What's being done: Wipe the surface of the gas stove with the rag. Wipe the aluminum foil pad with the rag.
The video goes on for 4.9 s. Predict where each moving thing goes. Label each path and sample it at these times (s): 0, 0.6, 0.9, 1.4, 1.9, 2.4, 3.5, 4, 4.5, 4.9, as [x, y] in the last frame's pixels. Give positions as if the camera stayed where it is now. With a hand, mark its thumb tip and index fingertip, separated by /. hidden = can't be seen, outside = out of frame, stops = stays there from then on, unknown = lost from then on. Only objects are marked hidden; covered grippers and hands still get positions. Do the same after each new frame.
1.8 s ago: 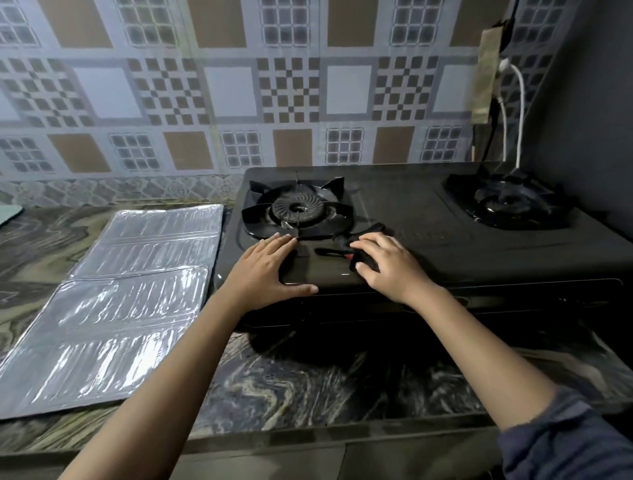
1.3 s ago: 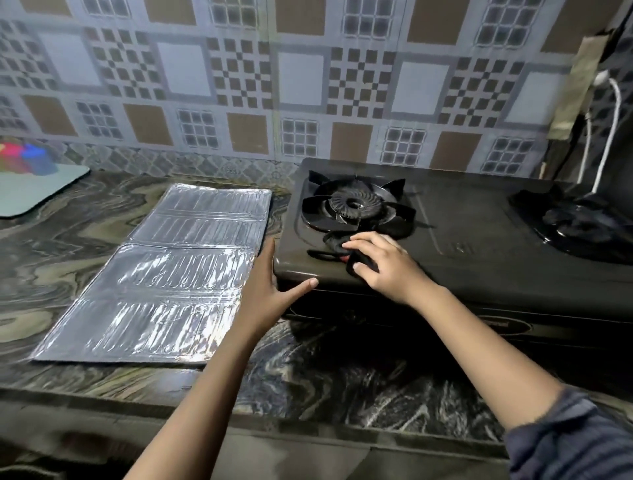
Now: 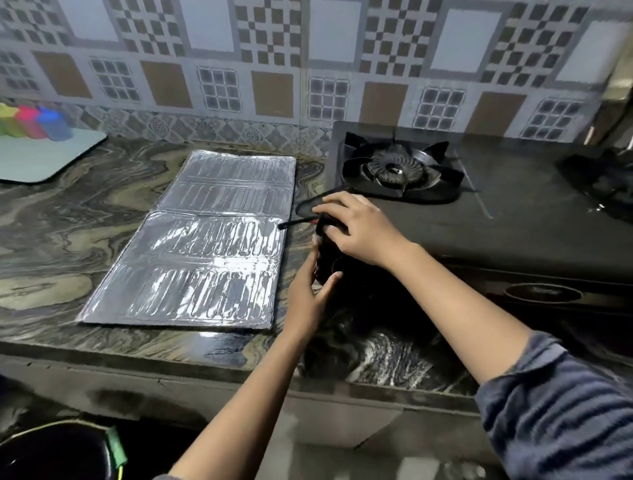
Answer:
black rag: [324, 212] [348, 221] [386, 224] [436, 233] [479, 233] [589, 242] [424, 221] [342, 205] [277, 176] [246, 147]
left hand: [341, 272]/[321, 237] [341, 273]/[318, 235] [341, 271]/[316, 235] [343, 266]/[316, 233] [347, 228]/[334, 211] [374, 226]/[354, 213] [339, 228]/[325, 208] [316, 228]/[317, 203] [220, 205]/[217, 189] [169, 172]/[166, 168]
right hand: [327, 226]/[315, 207] [354, 253]/[346, 222] [384, 255]/[378, 224] [433, 257]/[430, 232] [478, 247]/[469, 232] [592, 252]/[579, 242] [414, 227]/[416, 216] [334, 209]/[332, 195] [280, 169]/[276, 162] [249, 141]/[250, 142]

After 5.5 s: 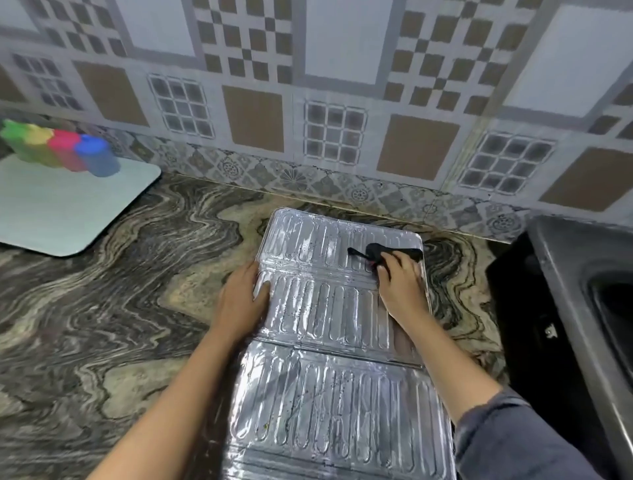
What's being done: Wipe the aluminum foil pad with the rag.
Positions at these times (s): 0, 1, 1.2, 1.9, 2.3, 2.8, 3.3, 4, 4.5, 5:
black rag: [386, 254] [389, 232] [376, 232] [279, 220] [313, 228] [384, 251] [308, 271] [405, 292] [391, 297] [253, 281]
left hand: [268, 281]/[258, 261] [261, 297]/[247, 264] [262, 297]/[248, 264] [259, 297]/[249, 263] [261, 296]/[248, 263] [262, 297]/[251, 265] [261, 299]/[251, 267] [253, 301]/[243, 293] [253, 364]/[230, 316] [250, 362]/[230, 315]
right hand: [382, 265]/[384, 255] [376, 235]/[382, 225] [358, 233]/[365, 222] [268, 227]/[268, 212] [309, 237]/[305, 223] [372, 256]/[381, 244] [306, 286]/[297, 267] [393, 301]/[394, 282] [362, 303]/[379, 282] [247, 300]/[242, 276]

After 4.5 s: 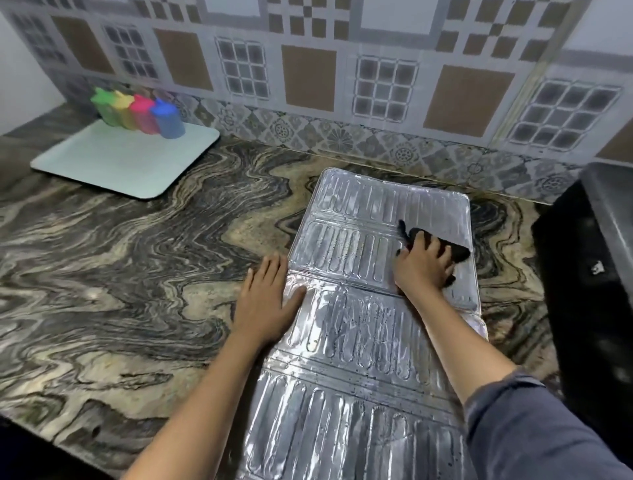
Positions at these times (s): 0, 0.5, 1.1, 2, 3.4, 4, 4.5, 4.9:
black rag: [431, 245] [303, 225] [374, 252] [440, 258] [302, 252] [324, 226] [419, 239] [461, 246]
left hand: [305, 287]/[283, 251] [301, 286]/[284, 250] [286, 283]/[266, 252] [305, 294]/[283, 262] stops
right hand: [403, 249]/[420, 233] [298, 240]/[293, 221] [372, 267]/[364, 249] [414, 266]/[425, 245] [307, 272]/[295, 246] [317, 239]/[321, 218] [410, 252]/[418, 233] [460, 257]/[464, 242]

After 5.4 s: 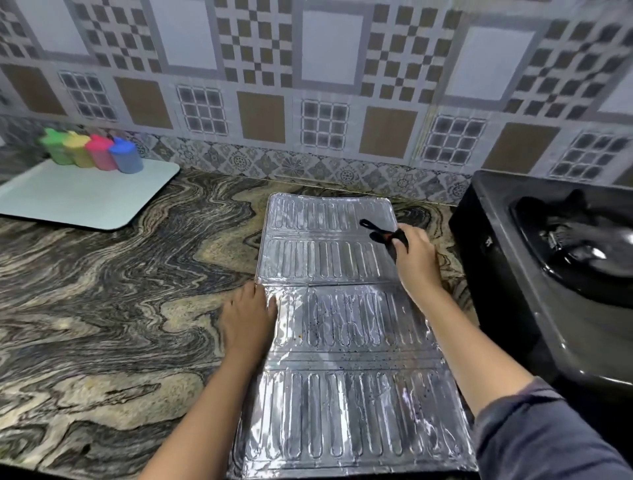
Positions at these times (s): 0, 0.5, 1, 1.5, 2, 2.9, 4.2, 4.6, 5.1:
black rag: [392, 240] [394, 311] [399, 302] [332, 298] [268, 311] [402, 324] [405, 377] [395, 383] [263, 389]
left hand: [273, 295]/[261, 291] [267, 348]/[248, 318] [268, 377]/[245, 339] [267, 377]/[244, 338] [267, 375]/[243, 336] [266, 391]/[249, 356] [259, 414]/[244, 368] [240, 437]/[234, 388] [235, 434]/[233, 388]
right hand: [399, 237]/[398, 224] [386, 321]/[394, 296] [380, 308]/[389, 292] [310, 309]/[318, 290] [270, 330]/[257, 308] [393, 337]/[395, 317] [391, 391]/[395, 362] [365, 391]/[375, 363] [260, 421]/[254, 386]

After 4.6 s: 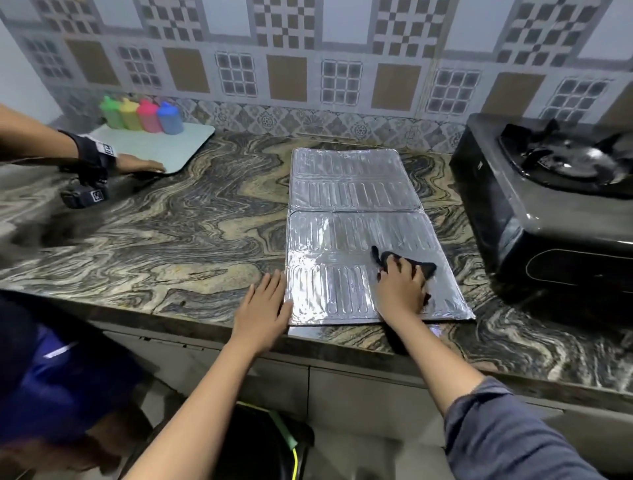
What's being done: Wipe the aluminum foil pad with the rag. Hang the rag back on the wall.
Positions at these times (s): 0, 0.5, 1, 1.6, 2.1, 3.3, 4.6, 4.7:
black rag: [404, 266] [304, 269] [433, 281] [331, 289] [365, 307] [397, 232] [453, 188] [475, 180]
left hand: [291, 296]/[283, 269] [286, 295]/[282, 270] [286, 296]/[283, 269] [286, 297]/[283, 271] [283, 297]/[283, 270] [379, 243]/[369, 210] [415, 146]/[400, 124] [466, 148]/[444, 124]
right hand: [381, 271]/[388, 256] [304, 287]/[296, 271] [420, 292]/[423, 273] [316, 304]/[317, 281] [363, 332]/[352, 315] [399, 220]/[386, 211] [458, 115]/[451, 110] [472, 92]/[464, 88]

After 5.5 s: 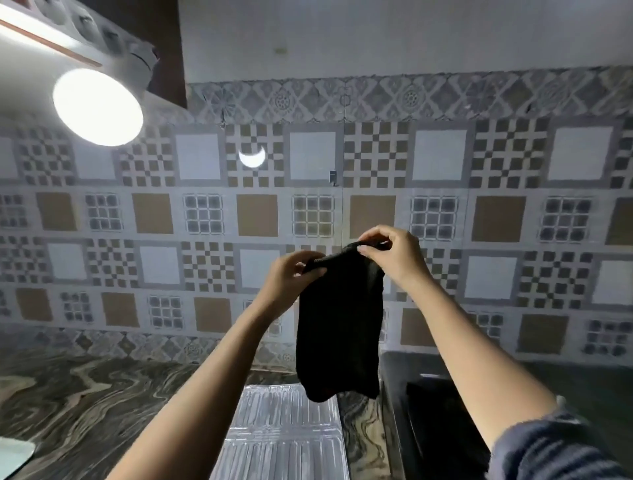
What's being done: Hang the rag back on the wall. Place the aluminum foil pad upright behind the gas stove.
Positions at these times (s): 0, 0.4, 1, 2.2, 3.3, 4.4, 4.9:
black rag: [339, 322] [328, 238] [325, 225] [328, 232] [326, 226] stops
ribbed aluminum foil pad: [282, 460] [282, 460] [282, 460] [282, 460] [282, 460] outside [231, 392]
left hand: [322, 268]/[326, 256] [317, 197]/[321, 195] [314, 186]/[312, 175] [318, 202]/[320, 201] [228, 351]/[220, 346] [166, 459]/[160, 442] [171, 339]/[171, 330]
right hand: [358, 245]/[357, 241] [345, 186]/[346, 183] [340, 180]/[342, 177] [341, 199]/[340, 191] [248, 321]/[243, 312] [184, 419]/[186, 411] [209, 317]/[213, 314]

